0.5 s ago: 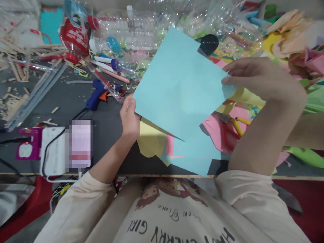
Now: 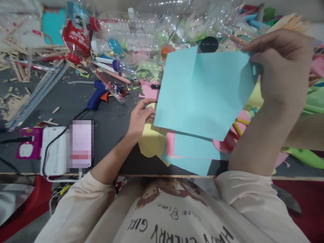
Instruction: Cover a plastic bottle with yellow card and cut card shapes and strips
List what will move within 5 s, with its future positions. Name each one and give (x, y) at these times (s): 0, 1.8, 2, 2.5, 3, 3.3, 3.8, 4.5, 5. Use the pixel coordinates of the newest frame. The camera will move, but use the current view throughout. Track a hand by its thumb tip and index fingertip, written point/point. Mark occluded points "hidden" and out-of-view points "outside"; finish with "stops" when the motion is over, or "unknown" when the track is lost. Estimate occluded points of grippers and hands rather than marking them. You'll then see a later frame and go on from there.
large light blue card sheet: (204, 93) (196, 94) (196, 94) (180, 81) (167, 69) (155, 63) (161, 67) (179, 78) (180, 80)
scissors with red and yellow handles: (233, 130) (233, 130) (233, 130) (228, 127) (229, 129) (235, 127) (221, 134) (194, 148) (191, 147)
left hand: (155, 107)/(155, 103) (154, 109)/(159, 114) (155, 111)/(159, 113) (149, 105)/(152, 104) (142, 102)/(145, 100) (141, 102)/(142, 102) (140, 102)/(140, 100) (149, 107)/(151, 104) (149, 106)/(150, 103)
right hand: (249, 64)/(238, 55) (163, 135)/(154, 129) (167, 133)/(159, 131) (234, 134)/(230, 124) (231, 136)/(228, 120) (234, 135)/(233, 125) unknown

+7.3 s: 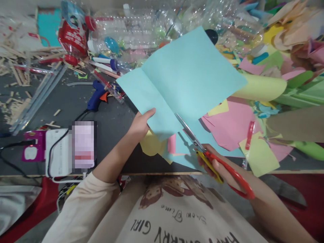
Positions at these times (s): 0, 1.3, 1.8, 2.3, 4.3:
large light blue card sheet: (186, 82) (196, 93) (197, 91) (203, 97) (202, 102)
left hand: (154, 108)/(153, 100) (164, 117)/(160, 111) (163, 116)/(160, 111) (168, 121)/(164, 114) (150, 115)/(153, 111)

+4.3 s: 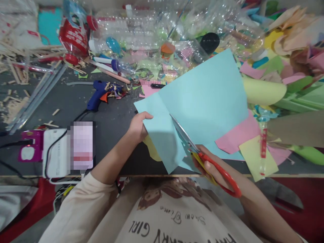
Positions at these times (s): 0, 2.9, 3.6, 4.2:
large light blue card sheet: (204, 105) (214, 119) stops
small light blue card strip: hidden hidden (173, 142) (170, 137)
scissors with red and yellow handles: (197, 152) (193, 145) (194, 145) (208, 141)
left hand: (151, 117)/(154, 113) (167, 121)/(165, 118) (168, 121)/(166, 117) (166, 117)/(163, 114)
right hand: (202, 162)/(196, 164) (194, 144)/(181, 150) (193, 145)/(183, 150) (208, 143)/(193, 145)

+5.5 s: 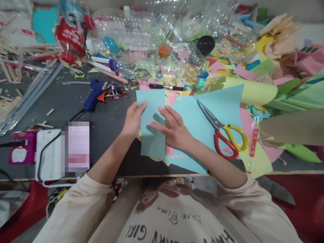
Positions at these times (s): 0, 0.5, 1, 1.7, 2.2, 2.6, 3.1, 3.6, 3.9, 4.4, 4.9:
small light blue card strip: (152, 123) (163, 114) (167, 120) (166, 123) (167, 127) stops
left hand: (149, 100)/(149, 102) (148, 100)/(157, 106) (167, 117)/(165, 112) (163, 113)/(159, 110) (162, 115)/(160, 109) (163, 117)/(163, 113) stops
right hand: (164, 127)/(147, 125) (170, 116)/(181, 126) (175, 111)/(176, 114) (173, 114)/(174, 118) (172, 114)/(174, 119) (175, 112)/(174, 117) stops

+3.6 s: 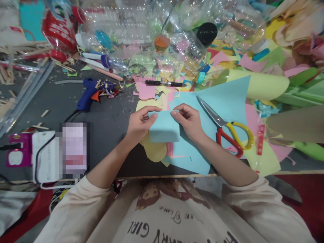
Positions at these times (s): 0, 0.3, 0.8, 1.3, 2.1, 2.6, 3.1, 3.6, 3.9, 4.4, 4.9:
small light blue card strip: (164, 126) (164, 126) (164, 126) (164, 126) (162, 133) (170, 113) (165, 109) (169, 104) stops
left hand: (158, 115)/(161, 114) (159, 115)/(160, 112) (159, 115)/(160, 113) (159, 115)/(161, 113) (159, 119)/(163, 119) (159, 119)/(157, 105) (151, 108)/(141, 98) (154, 110)/(153, 109) (151, 109)/(153, 108) (152, 110)/(151, 101) (151, 111)/(149, 99)
right hand: (170, 112)/(173, 117) (171, 111)/(173, 116) (171, 112)/(173, 116) (171, 111)/(173, 116) (163, 119)/(166, 123) (184, 100)/(187, 108) (180, 102)/(183, 111) (185, 100)/(186, 109) stops

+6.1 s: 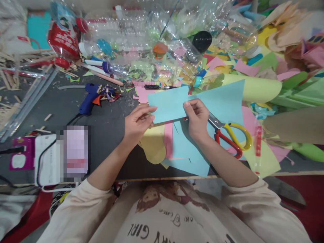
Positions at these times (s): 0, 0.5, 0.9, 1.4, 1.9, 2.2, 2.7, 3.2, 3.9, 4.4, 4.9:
small light blue card strip: (169, 105) (168, 106) (171, 103) (168, 100) (169, 109) (170, 107) (166, 109) (161, 107) (156, 112) (163, 111) (158, 109)
left hand: (155, 116)/(156, 111) (155, 121)/(151, 99) (157, 120)/(154, 104) (153, 115)/(153, 106) (157, 118)/(153, 102) (160, 120)/(152, 109) (151, 115)/(158, 128) unknown
right hand: (185, 101)/(185, 110) (183, 102)/(184, 110) (187, 100)/(186, 106) (192, 99)/(180, 105) (169, 114)/(176, 126) (173, 112)/(176, 118) (175, 110)/(179, 118) (182, 102)/(175, 112) (167, 117)/(174, 117) (165, 120)/(165, 113) (166, 122)/(165, 103)

